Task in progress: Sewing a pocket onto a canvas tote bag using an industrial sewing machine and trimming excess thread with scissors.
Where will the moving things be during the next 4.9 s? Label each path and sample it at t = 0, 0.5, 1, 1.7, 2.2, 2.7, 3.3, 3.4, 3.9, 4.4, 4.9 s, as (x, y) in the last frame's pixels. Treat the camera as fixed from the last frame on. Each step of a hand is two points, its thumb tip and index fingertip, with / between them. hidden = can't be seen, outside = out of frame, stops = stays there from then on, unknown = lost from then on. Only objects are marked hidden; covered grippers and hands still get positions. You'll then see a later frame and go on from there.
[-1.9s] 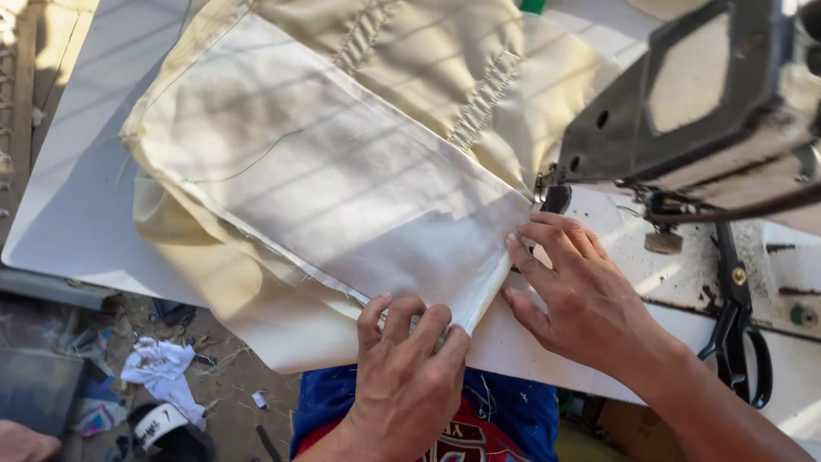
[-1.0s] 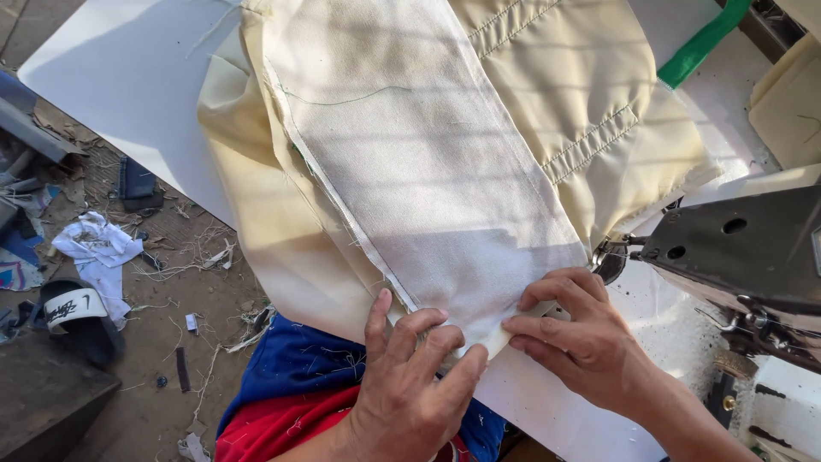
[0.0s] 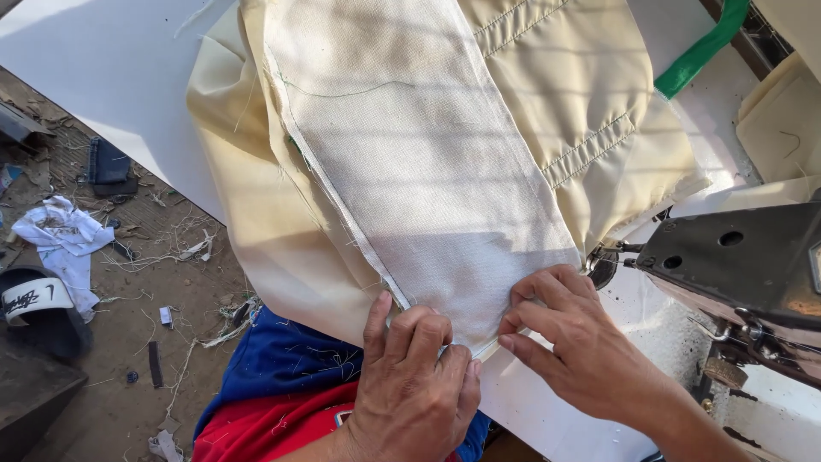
cream tote bag with white pocket and green handles: (462, 115) (461, 114) (458, 121) (448, 152) (456, 151) (466, 150) (481, 139) (481, 140) (500, 112) (531, 90) (551, 69)
left hand: (478, 364)/(455, 360) (465, 348)/(467, 352) (511, 391)/(509, 394) (514, 328)/(555, 319) (547, 335)/(596, 321) (528, 344)/(550, 336) (551, 328)/(575, 327) (550, 327)/(578, 324) (559, 323)/(570, 315) (565, 312)/(581, 312) (590, 310)/(563, 277)
right hand: (501, 336)/(511, 338) (490, 337)/(499, 331) (521, 401)/(512, 395) (523, 402)/(529, 395) (507, 403)/(517, 376) (522, 419)/(513, 381) (535, 402)/(530, 372) (536, 400)/(532, 372) (544, 362)/(545, 340) (552, 341)/(557, 323) (569, 311)/(574, 293)

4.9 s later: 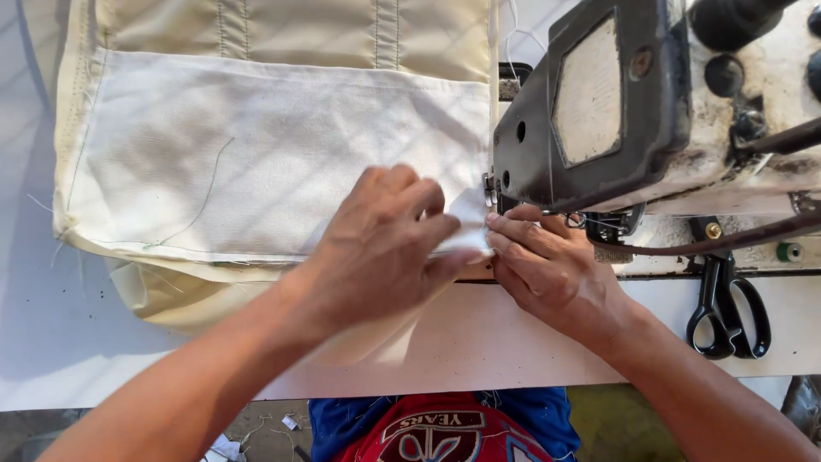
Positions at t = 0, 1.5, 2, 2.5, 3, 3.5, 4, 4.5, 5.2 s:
cream tote bag with white pocket and green handles: (285, 92) (302, 64) (309, 59) (305, 64) (304, 64) (300, 72) (301, 70) (305, 62) (273, 104)
left hand: (480, 254)/(456, 232) (460, 256)/(466, 249) (454, 269)/(463, 261) (467, 261)/(464, 262) (466, 263)/(462, 266) (453, 259)/(458, 254) (465, 248)/(464, 263) (471, 246)/(466, 229) (460, 196)/(494, 156)
right hand: (490, 251)/(482, 234) (510, 257)/(500, 225) (493, 255)/(478, 250) (480, 258)/(470, 250) (485, 258)/(474, 251) (479, 250)/(474, 250) (488, 251)/(489, 252) (481, 251)/(476, 245) (497, 261)/(483, 248)

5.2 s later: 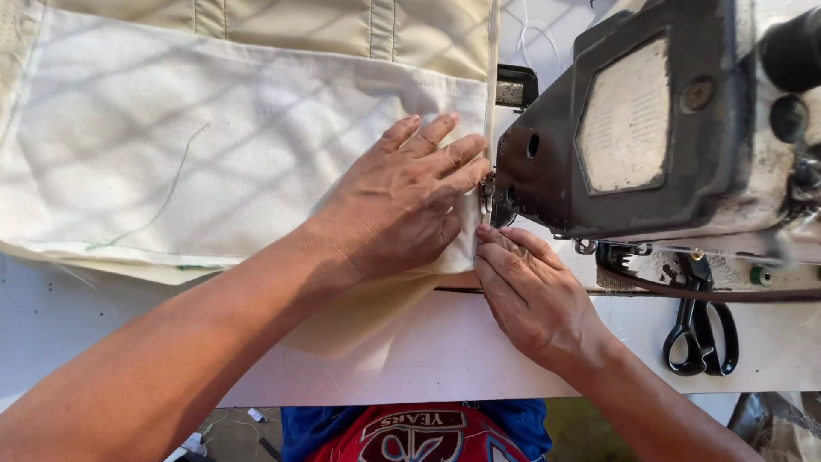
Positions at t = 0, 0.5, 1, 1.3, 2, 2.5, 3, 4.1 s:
cream tote bag with white pocket and green handles: (257, 87) (252, 91) (245, 94) (242, 103) (250, 99) (257, 88) (240, 82) (233, 111)
left hand: (454, 202)/(491, 161) (458, 204)/(492, 152) (464, 194)/(490, 139) (468, 248)/(460, 202) (467, 238)/(454, 243) (445, 237)/(460, 237) (456, 225)/(455, 229) (475, 256)/(489, 219)
right hand: (488, 271)/(473, 256) (479, 256)/(473, 253) (478, 241)/(478, 239) (493, 244)/(490, 235) (494, 239)/(479, 229) (484, 258)/(477, 221) (494, 255)/(483, 216) (480, 277)/(487, 217)

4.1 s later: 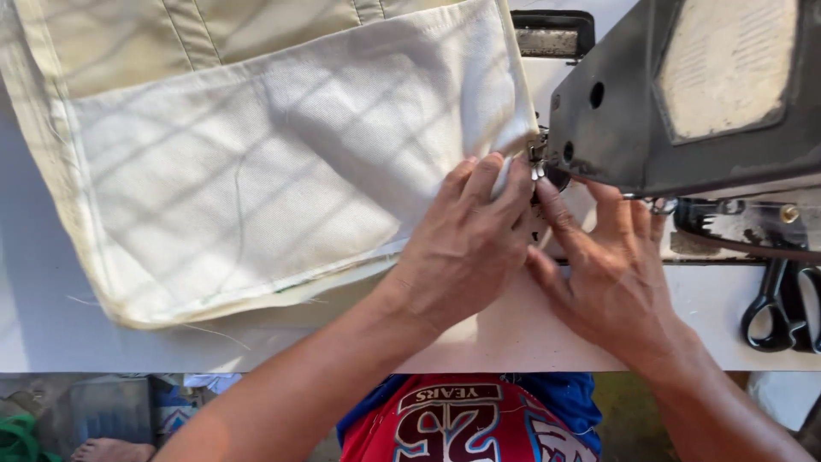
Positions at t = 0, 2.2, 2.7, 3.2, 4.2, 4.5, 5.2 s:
cream tote bag with white pocket and green handles: (276, 87) (276, 178) (268, 194) (267, 191) (290, 154) (268, 186) (269, 129)
left hand: (526, 226)/(541, 185) (530, 226)/(536, 187) (530, 227)/(535, 183) (514, 252)/(519, 205) (477, 257)/(476, 267) (464, 265)/(479, 251) (423, 275)/(439, 255)
right hand: (531, 248)/(539, 184) (766, 212)/(781, 185) unknown

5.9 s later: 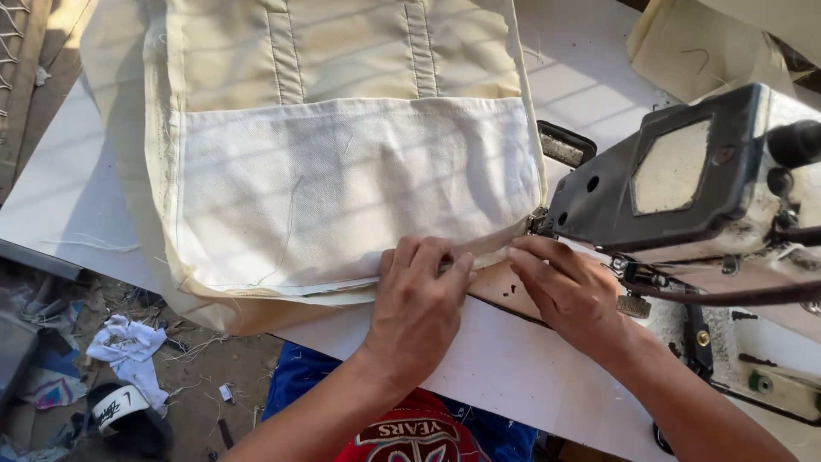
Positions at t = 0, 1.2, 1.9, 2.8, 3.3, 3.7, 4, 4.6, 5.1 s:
cream tote bag with white pocket and green handles: (340, 122) (346, 119) (339, 121) (345, 125) (342, 121) (346, 130) (355, 142) (355, 140) (366, 175)
left hand: (461, 271)/(466, 263) (463, 260)/(465, 254) (461, 258)/(452, 267) (457, 256)/(452, 266) (440, 261)/(444, 266) (451, 253)/(441, 279) (469, 260)/(458, 290) (477, 242)/(472, 272) (522, 276)/(524, 274)
right hand: (514, 266)/(511, 253) (500, 259)/(487, 249) (489, 251)/(494, 252) (495, 260)/(488, 254) (477, 260)/(475, 248) (487, 265)/(484, 262) (491, 267)/(491, 264) (486, 260)/(494, 258) (506, 289)/(514, 307)

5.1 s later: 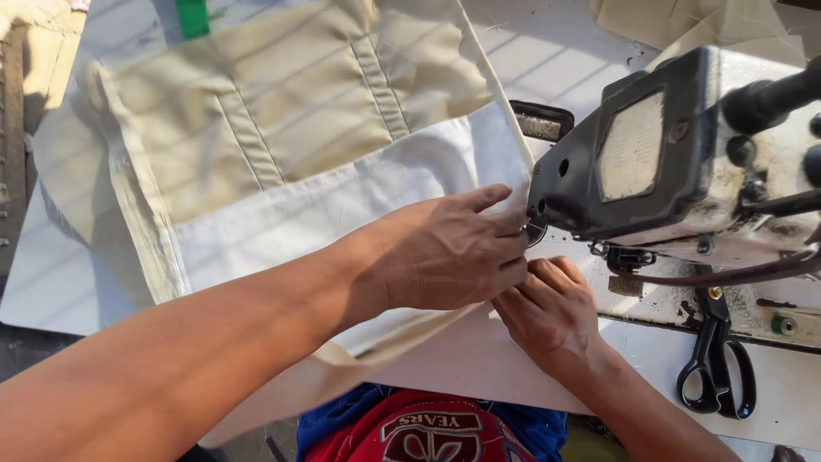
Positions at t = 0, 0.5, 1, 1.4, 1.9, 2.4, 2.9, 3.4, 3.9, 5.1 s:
cream tote bag with white pocket and green handles: (327, 190) (310, 220) (319, 224) (319, 232) (320, 228) (326, 236) (328, 233) (323, 232) (340, 223) (319, 237)
left hand: (502, 261)/(505, 259) (494, 252)/(501, 231) (512, 256)/(512, 244) (514, 257)/(512, 239) (510, 262)/(510, 231) (514, 266)/(527, 246) (508, 270)/(524, 257) (501, 270)/(533, 258) (503, 263)/(512, 251) (501, 254)/(517, 241)
right hand: (490, 276)/(501, 292) (502, 287)/(501, 279) (506, 291)/(509, 282) (505, 294)/(503, 285) (512, 292)/(508, 282) (519, 287)/(521, 304) (503, 291)/(502, 289) (504, 294)/(501, 288) (512, 290)/(505, 285) (512, 281)/(504, 269)

